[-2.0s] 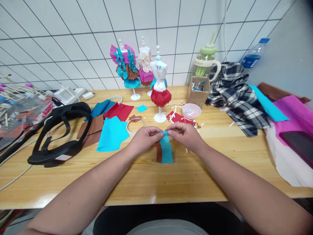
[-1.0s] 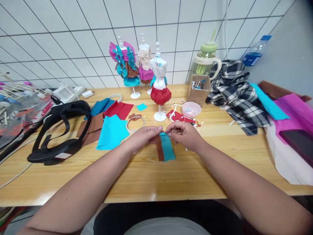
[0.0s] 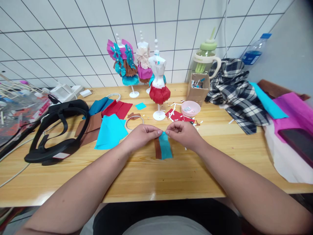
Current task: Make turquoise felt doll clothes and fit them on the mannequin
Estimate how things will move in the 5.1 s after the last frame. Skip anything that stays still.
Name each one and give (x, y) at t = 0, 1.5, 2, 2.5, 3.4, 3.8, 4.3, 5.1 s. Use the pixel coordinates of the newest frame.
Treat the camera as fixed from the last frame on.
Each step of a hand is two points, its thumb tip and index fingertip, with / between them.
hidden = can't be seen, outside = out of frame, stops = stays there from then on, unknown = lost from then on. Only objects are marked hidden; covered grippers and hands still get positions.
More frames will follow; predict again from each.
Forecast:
turquoise and brown fabric strip: (163, 146) (160, 127) (161, 128) (161, 128) (164, 126) stops
left hand: (163, 133)/(164, 135) (161, 140)/(160, 138) (159, 139)/(159, 139) (159, 137)/(159, 138) (163, 137)/(163, 135) (162, 138)/(163, 140) (163, 138)/(163, 139) (161, 135)/(162, 136)

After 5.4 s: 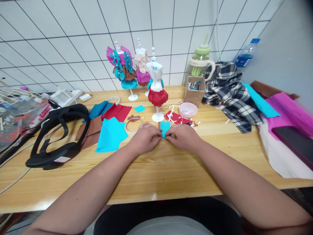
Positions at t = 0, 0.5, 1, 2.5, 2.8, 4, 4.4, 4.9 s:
turquoise and brown fabric strip: (165, 129) (165, 137) (168, 149) stops

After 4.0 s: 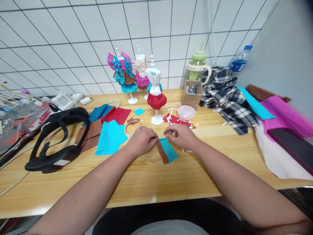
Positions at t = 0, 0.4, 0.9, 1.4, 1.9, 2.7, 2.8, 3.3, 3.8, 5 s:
thin white tape roll: (133, 128) (133, 128) (133, 128) (135, 127) (157, 127) (156, 128) (155, 127) (154, 135) (137, 120) (132, 126)
left hand: (157, 139)/(157, 141) (156, 139)/(156, 141) (158, 138)/(158, 137) (132, 133)/(133, 134) (162, 138)/(163, 134) (162, 139)/(163, 137) (161, 137)/(163, 137) (157, 139)/(154, 146) (139, 123)/(142, 129) (160, 132)/(166, 130)
right hand: (168, 138)/(164, 136) (166, 143)/(165, 134) (167, 137)/(166, 135) (171, 130)/(168, 129) (163, 135)/(163, 125) (165, 134)/(164, 128) (164, 134)/(163, 132) (162, 138)/(162, 139) (166, 133)/(165, 135) (167, 130)/(165, 127)

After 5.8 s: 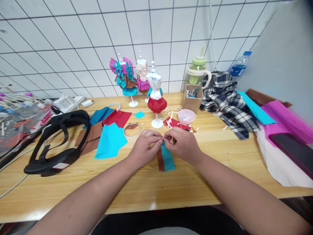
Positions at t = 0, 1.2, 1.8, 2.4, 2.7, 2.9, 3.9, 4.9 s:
right hand: (167, 139)/(166, 140) (163, 140)/(161, 139) (164, 139)/(162, 140) (162, 140)/(160, 139) (164, 141)/(163, 141) (165, 137)/(166, 137) (162, 138)/(160, 134) (164, 136)/(164, 136)

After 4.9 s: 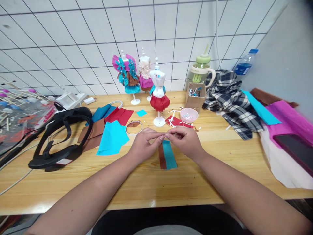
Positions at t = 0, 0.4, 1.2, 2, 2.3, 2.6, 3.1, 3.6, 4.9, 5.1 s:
turquoise and brown fabric strip: (168, 155) (168, 155) (165, 154) (166, 150) (164, 150) (164, 150) (164, 149) (162, 145) (163, 148) (165, 141)
left hand: (163, 137)/(167, 136) (164, 143)/(164, 138) (163, 140)/(164, 142) (165, 137)/(165, 139) (164, 137)/(164, 139) (164, 138)/(164, 140) (164, 137)/(163, 138) (163, 137)/(163, 134) (162, 139)/(163, 140) (163, 137)/(162, 129)
right hand: (167, 134)/(166, 135) (170, 140)/(166, 127) (168, 138)/(165, 126) (166, 137)/(164, 136) (167, 136)/(165, 135) (165, 139)/(165, 137) (165, 138)/(165, 135) (168, 136)/(167, 133) (167, 139)/(164, 135) (173, 132)/(171, 132)

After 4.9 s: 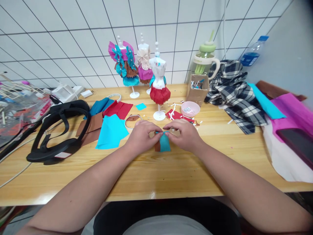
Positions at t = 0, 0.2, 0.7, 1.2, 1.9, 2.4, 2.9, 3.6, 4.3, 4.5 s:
turquoise and brown fabric strip: (163, 142) (165, 135) (161, 129) (161, 130) (163, 130) (162, 129) (162, 129) (161, 127) (162, 126) (163, 128)
left hand: (162, 133)/(163, 134) (163, 131)/(162, 122) (165, 140)/(161, 135) (162, 139)/(161, 140) (160, 137)/(158, 138) (160, 137)/(155, 135) (159, 137)/(154, 128) (163, 138)/(163, 136) (164, 134)/(164, 132) (162, 132)/(163, 133)
right hand: (167, 133)/(164, 129) (173, 126)/(171, 125) (166, 137)/(165, 137) (167, 138)/(166, 137) (168, 135)/(169, 137) (168, 135)/(170, 136) (170, 134)/(170, 133) (168, 135)/(166, 135) (168, 132)/(167, 132) (167, 130)/(165, 128)

